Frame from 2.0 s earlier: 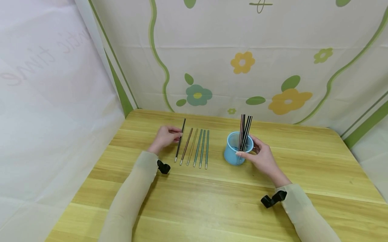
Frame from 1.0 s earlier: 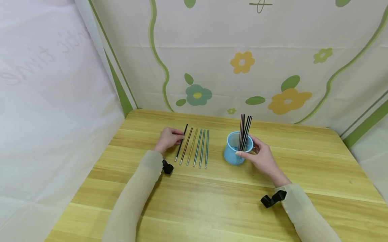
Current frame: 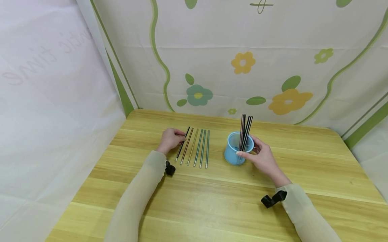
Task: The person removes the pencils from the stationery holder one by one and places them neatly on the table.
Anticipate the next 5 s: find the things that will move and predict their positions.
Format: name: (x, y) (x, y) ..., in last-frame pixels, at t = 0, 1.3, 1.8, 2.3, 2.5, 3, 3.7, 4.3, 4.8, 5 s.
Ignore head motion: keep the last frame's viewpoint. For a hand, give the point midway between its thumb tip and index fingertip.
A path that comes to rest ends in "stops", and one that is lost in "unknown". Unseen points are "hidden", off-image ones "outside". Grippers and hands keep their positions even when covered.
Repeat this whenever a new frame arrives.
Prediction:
left hand: (185, 137) (186, 135) (190, 126) (202, 124) (208, 124) (224, 125) (237, 126) (242, 128) (244, 130) (244, 131)

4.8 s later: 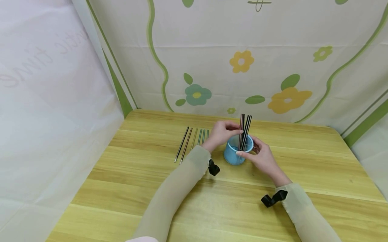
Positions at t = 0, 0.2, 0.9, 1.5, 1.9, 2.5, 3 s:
red striped pencil: (240, 136) (240, 136) (239, 136) (237, 130) (236, 126) (230, 119) hidden

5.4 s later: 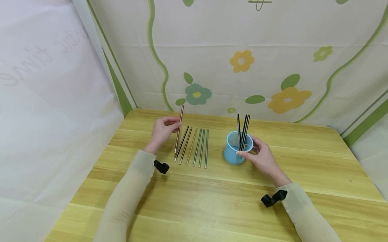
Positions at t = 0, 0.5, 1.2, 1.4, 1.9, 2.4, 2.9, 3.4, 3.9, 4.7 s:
red striped pencil: (179, 130) (175, 135) (174, 139) stops
left hand: (180, 121) (177, 127) (176, 132) (176, 133) (176, 135) (177, 135) (177, 134) (182, 126) (198, 125) (223, 124)

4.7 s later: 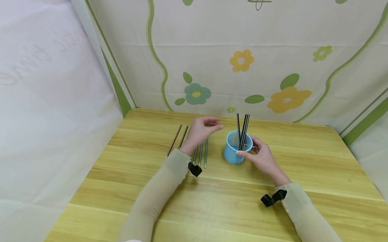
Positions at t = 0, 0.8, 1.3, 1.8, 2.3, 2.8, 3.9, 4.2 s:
black striped pencil: (239, 134) (239, 134) (239, 134) (240, 134) (238, 133) (236, 128) (231, 119) hidden
left hand: (222, 124) (238, 127) (240, 128) (240, 128) (241, 127) (238, 121) (232, 110) unknown

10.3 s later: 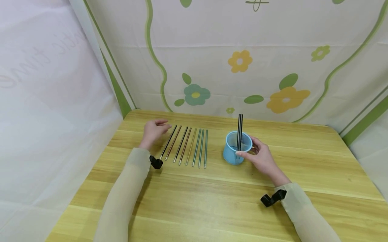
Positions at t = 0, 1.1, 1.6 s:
left hand: (169, 123) (207, 120) (223, 123)

